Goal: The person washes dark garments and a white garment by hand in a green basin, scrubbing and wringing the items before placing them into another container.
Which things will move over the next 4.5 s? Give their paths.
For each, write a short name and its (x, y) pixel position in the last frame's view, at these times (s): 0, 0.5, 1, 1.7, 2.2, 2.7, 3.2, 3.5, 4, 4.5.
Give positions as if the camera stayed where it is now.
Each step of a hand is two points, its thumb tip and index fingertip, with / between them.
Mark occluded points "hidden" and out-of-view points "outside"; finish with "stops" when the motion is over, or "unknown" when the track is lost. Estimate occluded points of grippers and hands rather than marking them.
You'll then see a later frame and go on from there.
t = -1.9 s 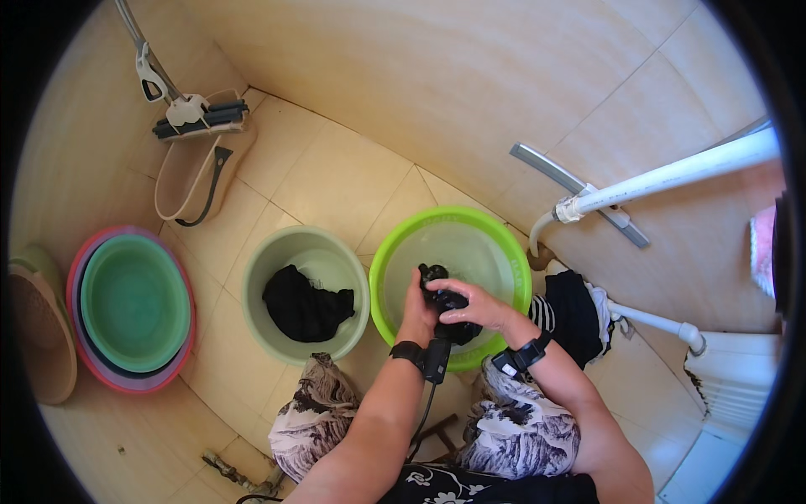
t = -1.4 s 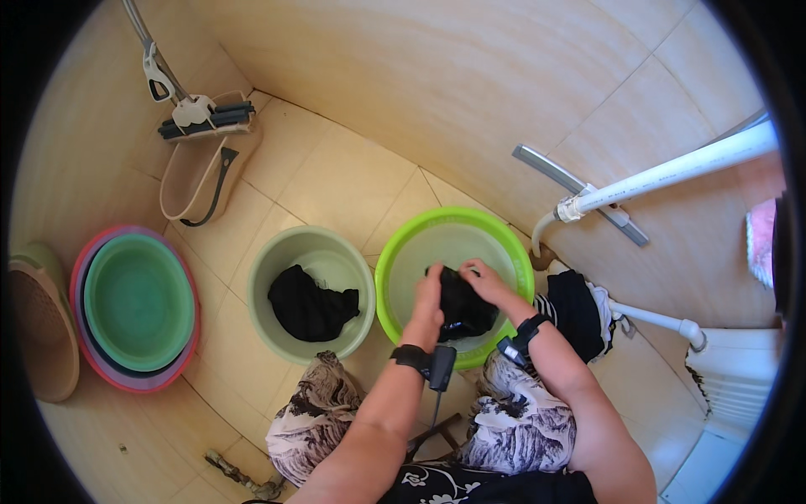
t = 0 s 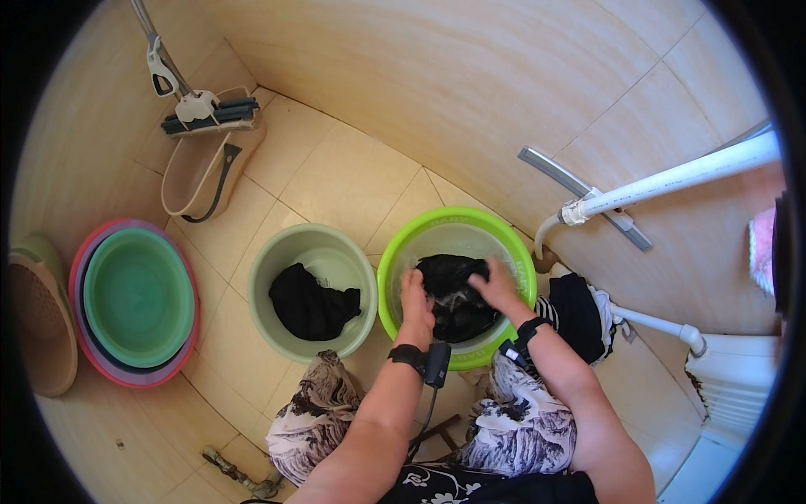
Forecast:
black underwear with rhinestones: (455, 296) (446, 305) (467, 293) (459, 288) (439, 298) (465, 277) (446, 290) (448, 295) (449, 277) (447, 299)
left hand: (416, 265)/(420, 266) (423, 272)/(441, 273) (457, 254)/(468, 266) (449, 297)/(453, 295) (420, 271)/(439, 270) (418, 260)/(412, 255) (423, 275)/(430, 270) (430, 269)/(448, 266) (412, 269)/(415, 266) (413, 264)/(435, 262)
right hand: (476, 274)/(487, 258) (439, 308)/(433, 288) (481, 273)/(482, 290) (472, 299)/(476, 275) (434, 316)/(425, 299) (494, 260)/(500, 259) (456, 301)/(449, 269) (437, 306)/(439, 294) (474, 271)/(487, 263) (446, 311)/(434, 289)

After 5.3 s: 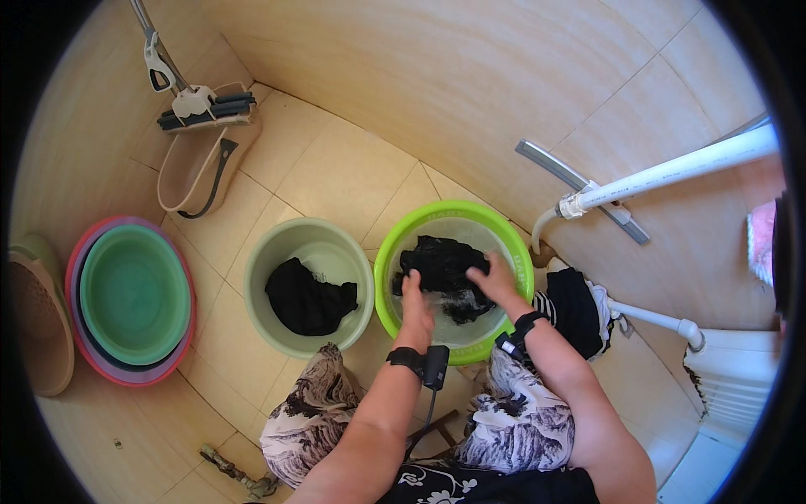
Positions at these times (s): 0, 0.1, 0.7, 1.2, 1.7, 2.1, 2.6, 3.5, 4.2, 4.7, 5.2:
black underwear with rhinestones: (447, 271) (438, 276) (447, 289) (462, 275) (450, 293) (443, 298) (443, 282) (450, 276) (475, 281) (455, 265) (454, 273)
left hand: (418, 267)/(421, 269) (420, 276)/(422, 277) (423, 261)/(442, 262) (418, 261)/(416, 263) (419, 270)/(435, 268) (424, 267)/(434, 271) (435, 295)/(423, 276) (442, 298)/(430, 283) (457, 302)/(446, 284) (456, 303)/(444, 285) (451, 308)/(441, 286)
right hand: (470, 267)/(485, 251) (460, 285)/(469, 263) (441, 310)/(437, 298) (494, 254)/(504, 248) (454, 299)/(445, 281) (434, 287)/(440, 281) (468, 296)/(465, 274) (473, 276)/(464, 261) (509, 281)/(492, 257) (475, 282)/(464, 275) (486, 285)/(467, 273)

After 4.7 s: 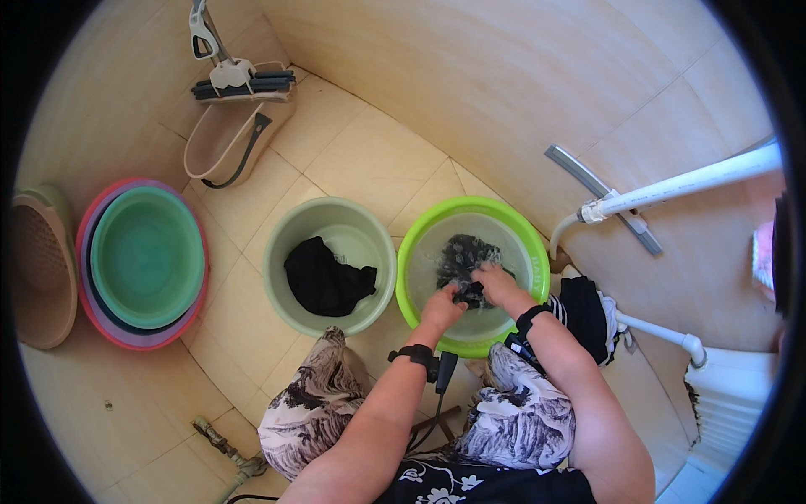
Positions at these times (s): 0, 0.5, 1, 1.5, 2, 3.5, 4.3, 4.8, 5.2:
black underwear with rhinestones: (467, 266) (468, 272) (516, 265) (531, 263) (551, 233) (514, 249) (534, 253) (531, 283) (514, 268)
left hand: (465, 303)/(454, 285) (461, 306)/(452, 285) (489, 273)/(489, 200) (510, 306)/(513, 240) (527, 263)/(516, 222) (506, 228)/(497, 179) (538, 277)/(548, 268) (546, 317)/(536, 297) (519, 305)/(498, 274)
right hand: (486, 284)/(475, 276) (499, 286)/(481, 272) (559, 273)/(540, 233) (574, 277)/(587, 205) (628, 258)/(656, 181) (509, 255)/(498, 224) (606, 209)/(527, 188) (558, 217)/(545, 211) (503, 232)/(510, 223)

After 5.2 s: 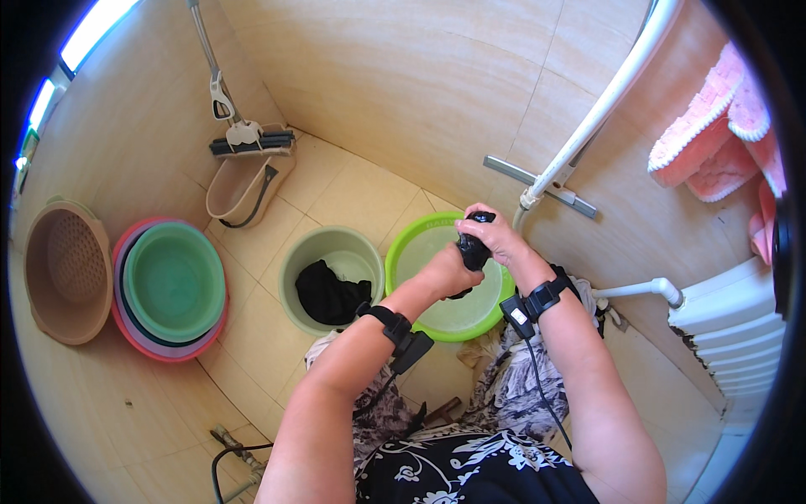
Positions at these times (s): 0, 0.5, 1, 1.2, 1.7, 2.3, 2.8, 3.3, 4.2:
black underwear with rhinestones: (472, 248) (467, 247) (485, 256) (485, 258) (468, 259) (457, 247) (440, 233) (466, 249) hidden
left hand: (482, 275)/(463, 258) (480, 270)/(450, 246) (470, 239)/(496, 263) (488, 247)/(494, 266) (482, 278)/(450, 260) (453, 223)/(442, 231) (426, 204)/(420, 200) (452, 235)/(460, 225) (473, 295)/(481, 296)
right hand: (457, 221)/(462, 215) (453, 222)/(466, 220) (510, 208)/(475, 179) (488, 196)/(485, 197) (455, 221)/(460, 222) (468, 231)/(465, 222) (459, 226)/(456, 220) (468, 220)/(454, 221) (437, 281)/(432, 283)

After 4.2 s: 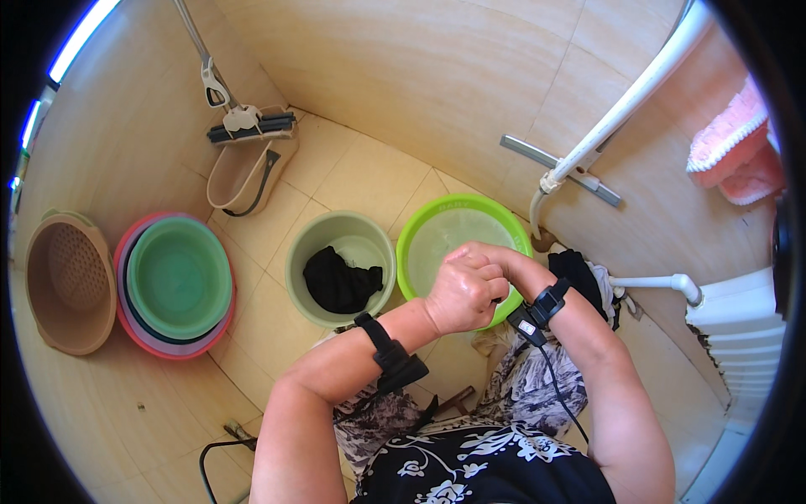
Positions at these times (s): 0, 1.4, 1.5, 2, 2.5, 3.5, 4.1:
black underwear with rhinestones: hidden (457, 205) (438, 182) (406, 225) (413, 215) (394, 208) (435, 261)
left hand: (488, 291)/(497, 293) (409, 198)/(414, 194) (359, 169)/(366, 163) (351, 178)/(382, 163) (283, 171)/(294, 168) (248, 194)/(241, 179) (321, 211)/(317, 205)
right hand: (449, 270)/(444, 272) (498, 202)/(493, 160) (504, 192)/(496, 155) (459, 236)/(444, 208) (517, 155)/(494, 151) (522, 160)/(509, 146) (545, 144)/(504, 107)

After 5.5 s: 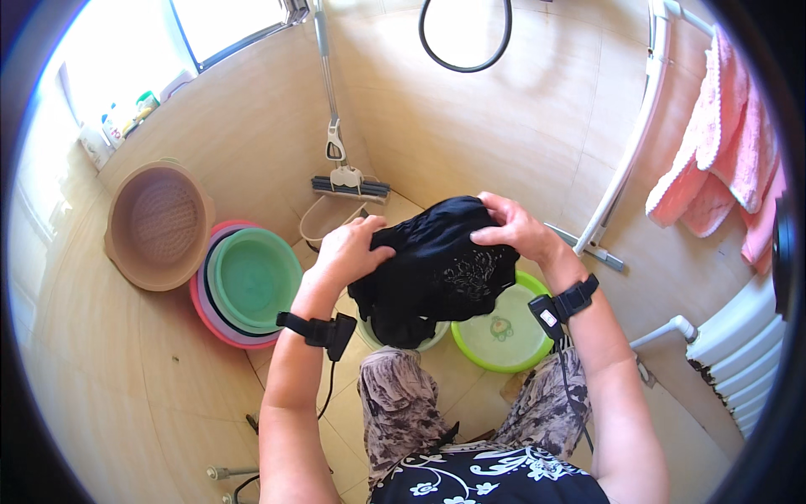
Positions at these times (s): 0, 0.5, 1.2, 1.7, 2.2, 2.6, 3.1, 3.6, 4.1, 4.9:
black underwear with rhinestones: (435, 267) (420, 276) (414, 250) (401, 253) (394, 288) (387, 249) (393, 241) (388, 260) (399, 252) (421, 298)
left hand: (393, 248)/(386, 215) (401, 226)/(391, 220) (382, 173)/(380, 165) (310, 206)/(307, 201) (341, 227)/(345, 227) (277, 203)/(295, 199) (305, 174)/(315, 168) (388, 192)/(371, 168) (359, 207)/(373, 188) (358, 211)/(383, 217)
right hand: (473, 235)/(461, 212) (468, 249)/(463, 238) (453, 260)/(452, 250) (493, 170)/(488, 163) (466, 198)/(454, 186) (471, 153)/(472, 153) (464, 135)/(463, 141) (393, 148)/(383, 151) (433, 246)/(431, 245) (434, 263)/(409, 268)

